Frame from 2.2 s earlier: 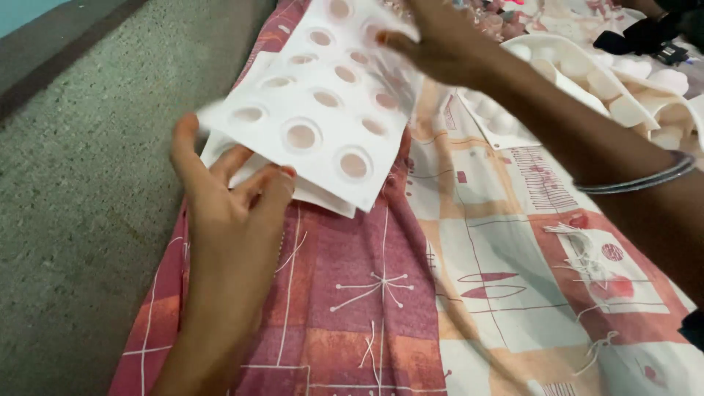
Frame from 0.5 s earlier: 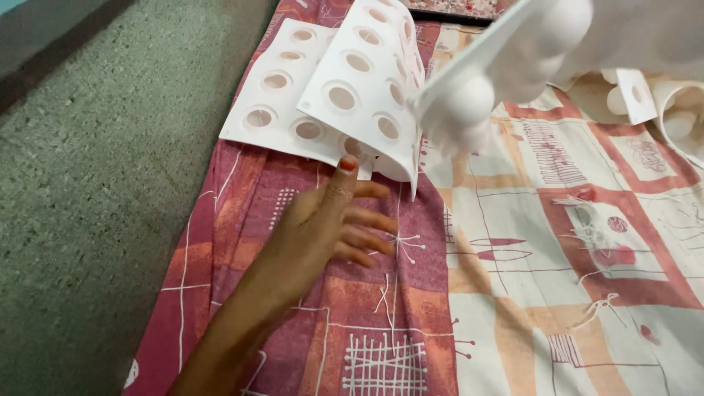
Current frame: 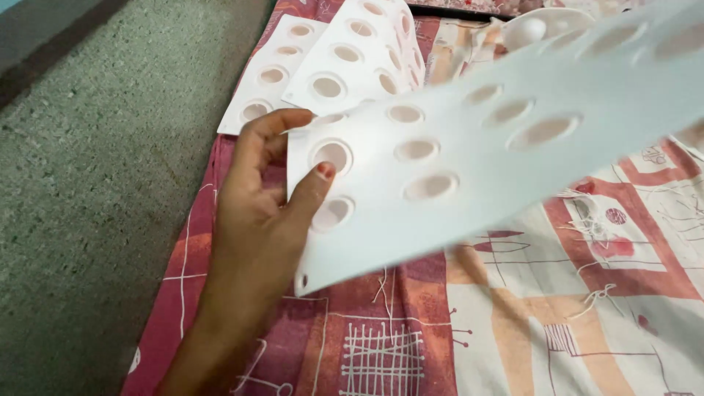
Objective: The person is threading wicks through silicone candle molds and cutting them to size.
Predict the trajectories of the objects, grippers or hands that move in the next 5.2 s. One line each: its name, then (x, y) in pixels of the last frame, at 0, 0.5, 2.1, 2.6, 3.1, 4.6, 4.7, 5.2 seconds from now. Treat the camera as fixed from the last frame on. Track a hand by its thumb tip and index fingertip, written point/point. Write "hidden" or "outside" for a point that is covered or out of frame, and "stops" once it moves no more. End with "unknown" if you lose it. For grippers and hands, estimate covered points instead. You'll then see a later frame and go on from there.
white silicone candle mold: (484, 148) (426, 218) (374, 275) hidden hidden (421, 245) stops
left hand: (332, 173)/(312, 124) (303, 206)/(305, 163) (271, 306)/(258, 265) unknown

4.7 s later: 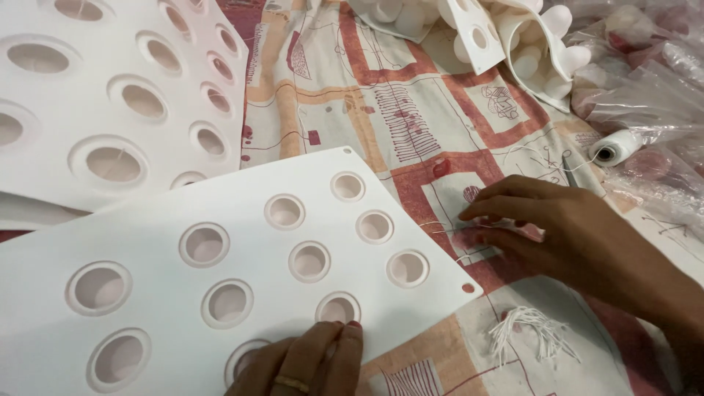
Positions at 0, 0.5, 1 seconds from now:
left hand: (337, 364)/(341, 330) (339, 353)/(335, 325) (350, 357)/(340, 322)
right hand: (488, 240)/(472, 220) (483, 261)/(467, 243) (511, 265)/(499, 247)

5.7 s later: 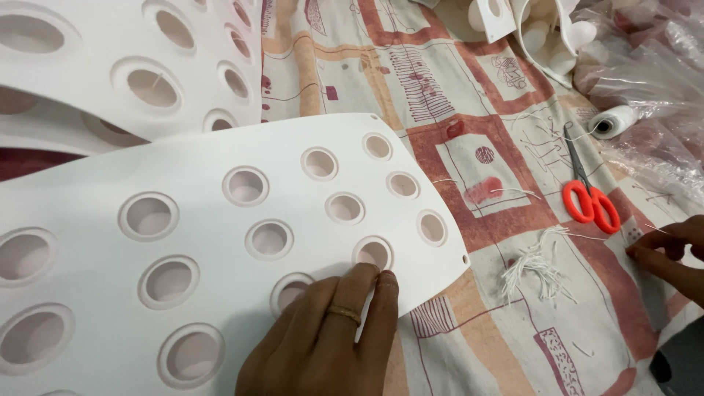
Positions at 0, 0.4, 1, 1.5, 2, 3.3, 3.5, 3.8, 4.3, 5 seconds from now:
long metal needle: hidden hidden hidden hidden (348, 148) hidden hidden (315, 100) (324, 170) (321, 172)
single white wick string: hidden (533, 223) (402, 215) (395, 215) (390, 215) (246, 215) (306, 207) (361, 200) (353, 196) (343, 197)
left hand: (373, 314)/(375, 279) (409, 334)/(390, 301) (414, 206)/(416, 183) (418, 233)/(430, 213) (347, 165)/(359, 189) (574, 275)/(581, 239) (557, 291)/(526, 180) (348, 137)/(315, 147) (323, 204)/(318, 201) (329, 194)/(324, 205)

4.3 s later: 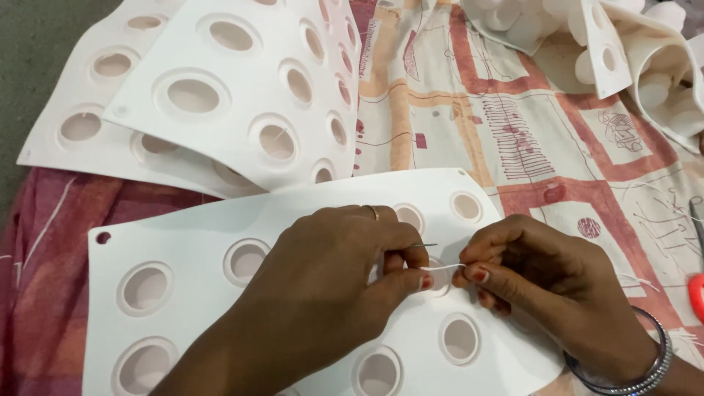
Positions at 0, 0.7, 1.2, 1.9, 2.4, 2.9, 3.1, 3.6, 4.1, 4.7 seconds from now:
long metal needle: (424, 245) (420, 247) (428, 250) (436, 242) (438, 247) (399, 218) (369, 201) (391, 264) (412, 268) (437, 265)
single white wick string: (443, 267) (440, 276) hidden hidden hidden hidden hidden (473, 273) (456, 273) (462, 268)
left hand: (421, 283)/(412, 275) (428, 273)/(418, 279) (426, 274)/(421, 271) (408, 260)/(431, 249) (422, 266)/(422, 259) (362, 232)/(417, 227) (398, 248)/(407, 223) (373, 234)/(357, 238) (365, 269)/(400, 243) (382, 281)/(412, 245)
right hand: (481, 276)/(475, 257) (487, 271)/(480, 215) (449, 289)/(444, 259) (496, 260)/(488, 261) (507, 246)/(496, 260) (497, 251)/(494, 269) (499, 247)/(498, 283) (502, 236)/(471, 269) (474, 276)/(461, 271) (493, 249)/(489, 277)

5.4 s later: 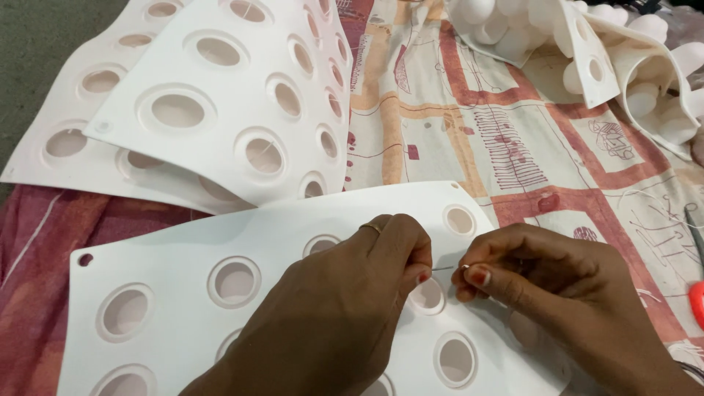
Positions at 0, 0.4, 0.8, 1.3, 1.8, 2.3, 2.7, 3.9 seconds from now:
long metal needle: (442, 268) (446, 273) (446, 277) (446, 277) (447, 277) (444, 279) stops
left hand: (421, 280)/(410, 266) (425, 288)/(413, 269) (427, 295)/(412, 284) (429, 287)/(418, 269) (433, 288)/(424, 276) (430, 283)/(416, 275) (428, 289)/(412, 277) (424, 288)/(416, 276)
right hand: (484, 281)/(474, 262) (484, 278)/(479, 271) (496, 276)/(491, 278) (470, 277)/(457, 274) (478, 275)/(468, 267) (478, 277)/(469, 267) (477, 279)/(467, 271) (476, 284)/(468, 259)

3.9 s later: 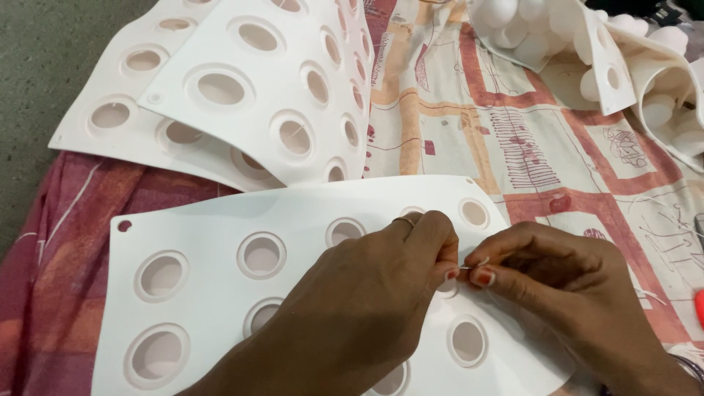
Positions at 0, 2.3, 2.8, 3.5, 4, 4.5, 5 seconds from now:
white silicone candle mold: (336, 297) (318, 280) (316, 281) (318, 280) (317, 277) (319, 282) (335, 275)
long metal needle: (464, 267) hidden hidden (551, 242) (528, 239) (471, 208) (485, 210)
single white wick string: (480, 263) hidden hidden (692, 274) (617, 260) (528, 255) (595, 296)
left hand: (448, 275)/(439, 263) (467, 242)/(461, 246) (460, 239)/(458, 252) (463, 243)/(467, 237) (460, 243)/(469, 233) (471, 251)/(465, 247) (468, 273)/(497, 214)

